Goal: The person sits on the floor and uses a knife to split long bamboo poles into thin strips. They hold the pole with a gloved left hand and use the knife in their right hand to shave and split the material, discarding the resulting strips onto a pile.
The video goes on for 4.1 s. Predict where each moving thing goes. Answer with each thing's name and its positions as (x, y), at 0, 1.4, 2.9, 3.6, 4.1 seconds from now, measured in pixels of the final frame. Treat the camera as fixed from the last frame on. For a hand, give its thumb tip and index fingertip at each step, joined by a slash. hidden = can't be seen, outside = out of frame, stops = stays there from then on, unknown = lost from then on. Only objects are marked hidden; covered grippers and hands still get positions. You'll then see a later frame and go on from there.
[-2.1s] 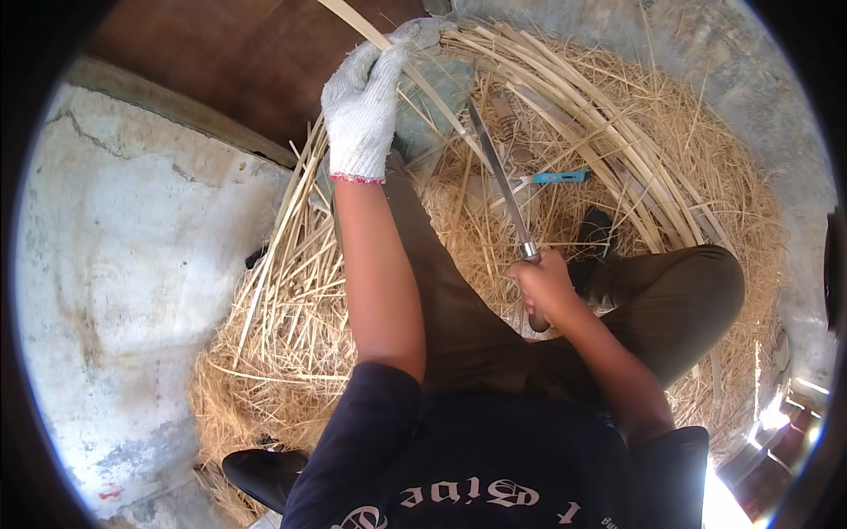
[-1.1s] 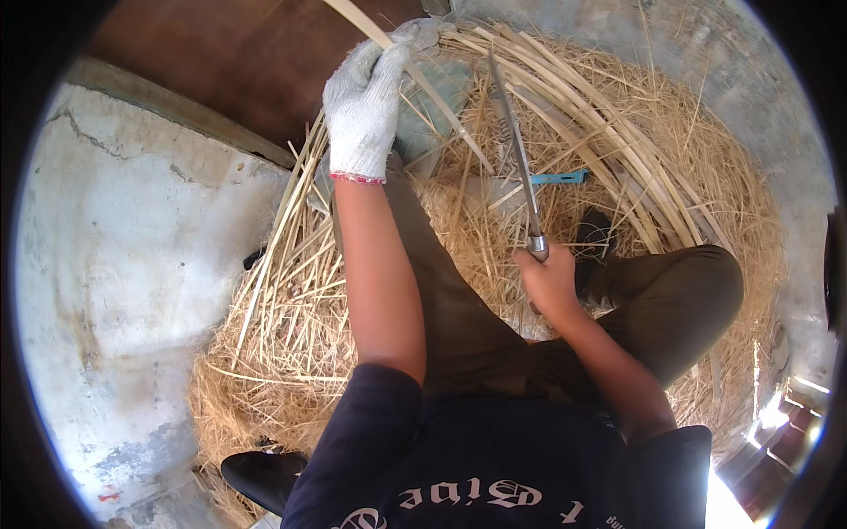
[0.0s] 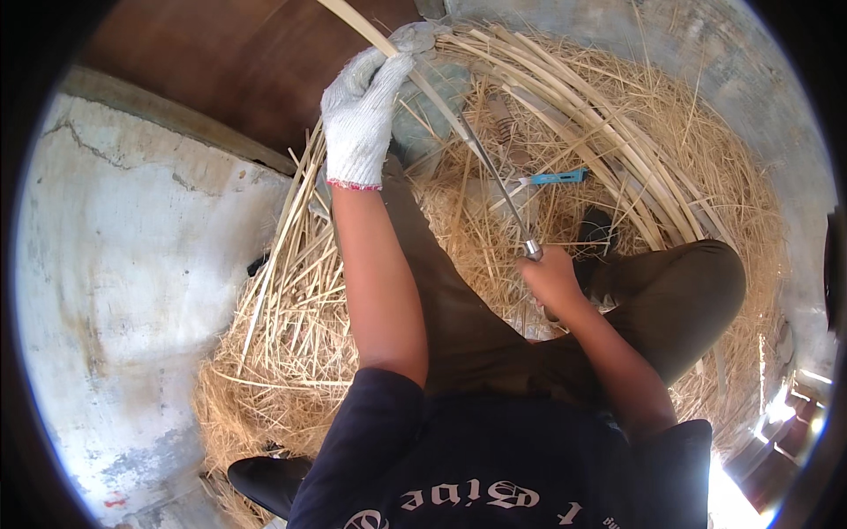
long thin bamboo strip: (418, 78) (415, 73) (414, 77) (403, 64) (350, 72)
long knife with wooden handle: (512, 208) (523, 191) (518, 209) (521, 197) (509, 200)
left hand: (405, 61)/(401, 53) (403, 50)/(401, 41) (402, 55)/(402, 49) (382, 33)/(385, 32) (263, 60)/(275, 44)

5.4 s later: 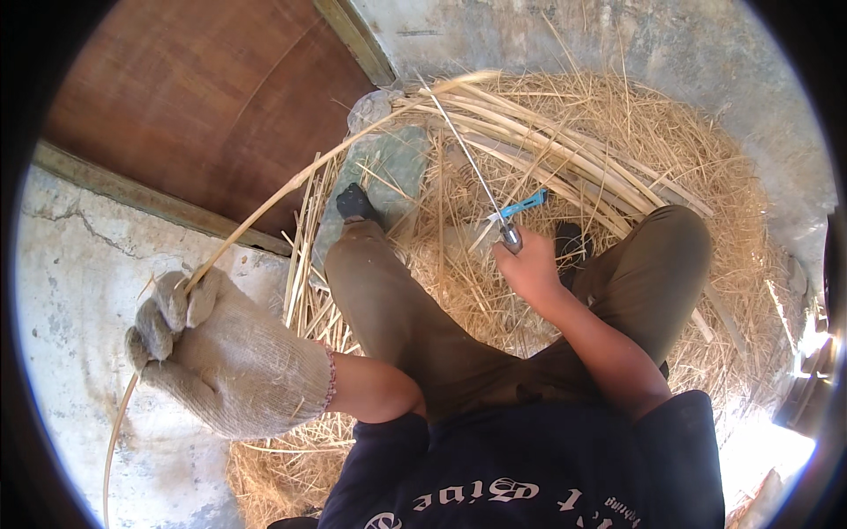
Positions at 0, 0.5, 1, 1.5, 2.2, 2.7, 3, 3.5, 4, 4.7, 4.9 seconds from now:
long thin bamboo strip: (251, 220) (216, 238) (288, 178) (359, 124) (394, 134) (383, 165) (382, 166) (378, 170) (381, 169) stops
long knife with wooden handle: (487, 193) (548, 191) (524, 187) (505, 207) (498, 214) (479, 253) (471, 257) (491, 254) (478, 242) (491, 260) (480, 233)
left hand: (149, 373)/(145, 362) (150, 470)/(160, 477) (203, 192)/(214, 179) (376, 128)/(375, 129) (406, 133)/(395, 143) (373, 152)/(369, 151) (371, 153)/(366, 154) (365, 153)/(358, 154) (365, 152)/(361, 158) stops
right hand: (499, 246)/(508, 253) (536, 218)/(539, 221) (511, 234)/(517, 241) (501, 255)/(506, 264) (495, 262)/(501, 275) (482, 290)/(488, 299) (482, 299)/(490, 307) (494, 293)/(499, 303) (487, 289)/(493, 295) (495, 287)/(501, 290) (493, 281)/(499, 288)

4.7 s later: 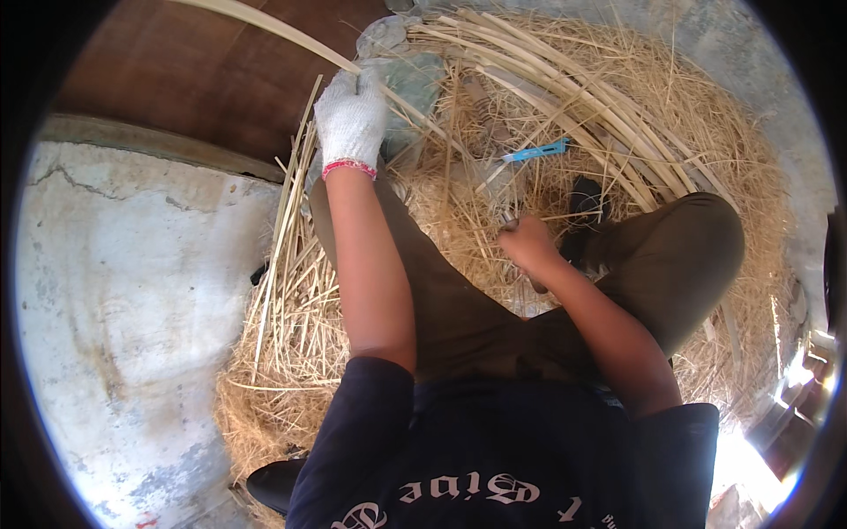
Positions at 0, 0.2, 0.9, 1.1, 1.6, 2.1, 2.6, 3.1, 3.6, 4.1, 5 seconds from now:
long thin bamboo strip: (388, 91) (389, 91) (389, 81) (378, 78) (387, 89) (368, 86) (353, 89) (349, 91) (343, 93) (337, 93) (339, 85)
long knife with wooden handle: (500, 205) (492, 175) (490, 173) (496, 176) (478, 203) (486, 199) (483, 206) (484, 192) (479, 184) (476, 181) (489, 178)
left hand: (370, 71)/(364, 74) (372, 69)/(369, 75) (366, 52)/(359, 57) (355, 46)/(352, 54) (359, 46)/(355, 60) (350, 56)/(346, 58) (332, 64)/(334, 66) (321, 66)/(329, 70) (315, 71)/(322, 73) (310, 75)/(321, 74) (315, 65)/(326, 65)
right hand: (501, 235)/(508, 240) (500, 229)/(505, 237) (492, 230)/(503, 244) (489, 234)/(503, 244) (483, 258)/(495, 273) (490, 249)/(502, 263) (492, 250)/(502, 257) (490, 244)/(499, 253) (491, 240)/(499, 242) (487, 243)/(494, 245) (496, 232)/(506, 237)

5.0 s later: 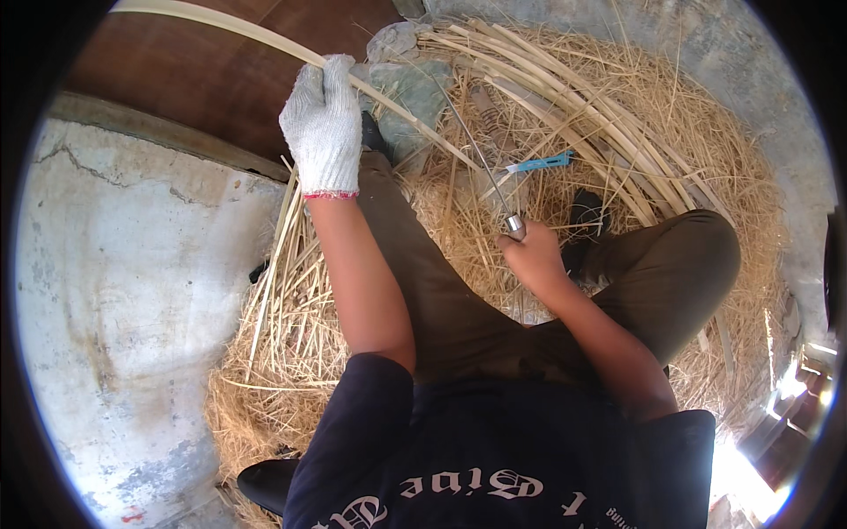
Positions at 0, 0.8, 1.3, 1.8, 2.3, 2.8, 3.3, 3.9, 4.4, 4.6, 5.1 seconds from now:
long thin bamboo strip: (360, 85) (399, 82) (387, 87) (386, 90) (358, 95) (303, 127) (268, 137) (399, 100) (397, 97) (391, 95) (383, 99)
long knife with wooden handle: (496, 186) (495, 210) (494, 213) (496, 205) (485, 217) (485, 186) (560, 158) (507, 183) (499, 189) (484, 208) (477, 205)
left hand: (339, 63)/(348, 64) (386, 53)/(382, 56) (366, 56)/(362, 62) (364, 63)/(362, 63) (325, 61)/(330, 59) (213, 119)/(226, 119) (139, 167)/(185, 126) (326, 65)/(368, 69) (316, 59)/(372, 73) (310, 62)/(367, 77) (301, 70)/(351, 81)
right hand: (502, 238)/(510, 244) (498, 254)/(503, 261) (497, 253)/(504, 257) (501, 246)/(509, 252) (497, 258)/(505, 257) (506, 232)/(513, 230) (536, 199)/(539, 207) (498, 235)/(509, 250) (502, 246)/(516, 260) (491, 263)/(504, 272) (490, 257)/(501, 265)

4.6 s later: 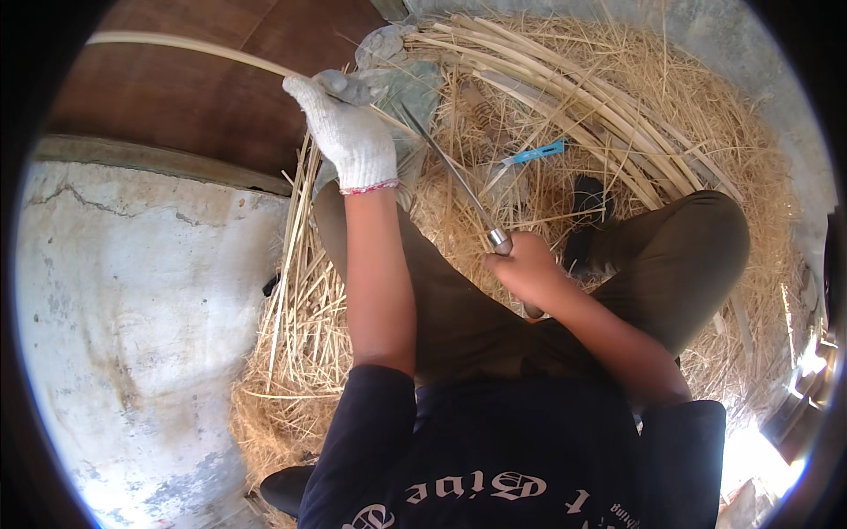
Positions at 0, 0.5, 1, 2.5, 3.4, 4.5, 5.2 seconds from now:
long thin bamboo strip: (364, 106) (358, 110) (348, 110) (343, 116) (349, 113) (353, 113) (362, 112)
long knife with wooden handle: (476, 205) (469, 203) (470, 195) (494, 191) (498, 193) (482, 205) (484, 208)
left hand: (279, 86)/(339, 91) (275, 94)/(325, 97) (273, 95)/(322, 94) (268, 102)/(311, 101) (270, 96)/(312, 96) (277, 95)/(323, 95) (277, 91)/(326, 92)
right hand: (488, 260)/(502, 268) (487, 254)/(500, 261) (484, 248)/(494, 250) (505, 248)/(517, 254) (514, 247)/(521, 253) (498, 250)/(508, 260) (498, 249)/(509, 254)

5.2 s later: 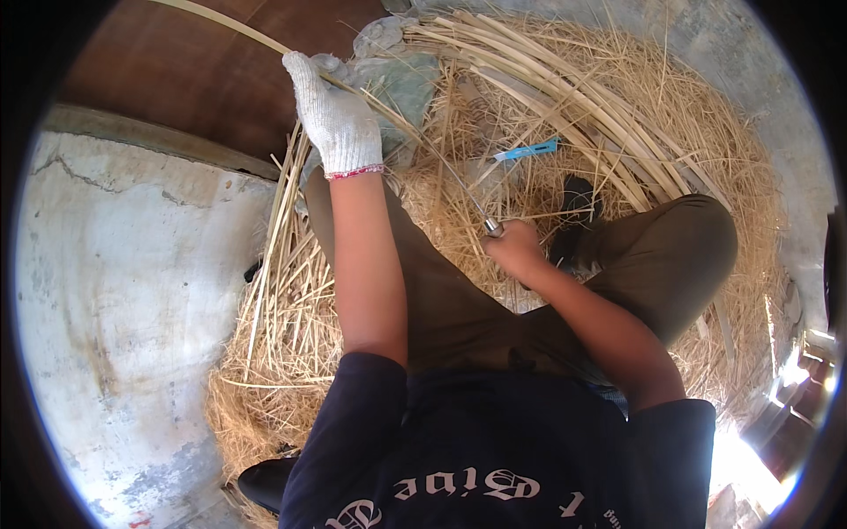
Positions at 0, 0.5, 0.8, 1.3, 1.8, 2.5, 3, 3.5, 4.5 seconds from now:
long thin bamboo strip: (363, 94) (363, 96) (354, 98) (352, 94) (348, 94) (352, 100) (354, 99) (348, 113) (341, 124)
long knife with wooden handle: (474, 201) (498, 214) (481, 185) (487, 185) (489, 190) (484, 209) (487, 206) (481, 211) (488, 215)
left hand: (280, 65)/(328, 71) (277, 68)/(325, 73) (272, 74)/(318, 76) (274, 67)/(319, 71) (273, 75)/(318, 75) (271, 74)/(313, 73) (274, 71)/(316, 71) (265, 85)/(309, 84) (258, 107)/(305, 106)
right hand: (486, 242)/(496, 248) (501, 240)/(506, 253) (484, 233)/(494, 247) (494, 236)/(503, 249) (498, 242)/(506, 252) (497, 252)/(506, 268) (497, 251)/(509, 259) (497, 253)/(510, 263) (503, 249)/(511, 261)

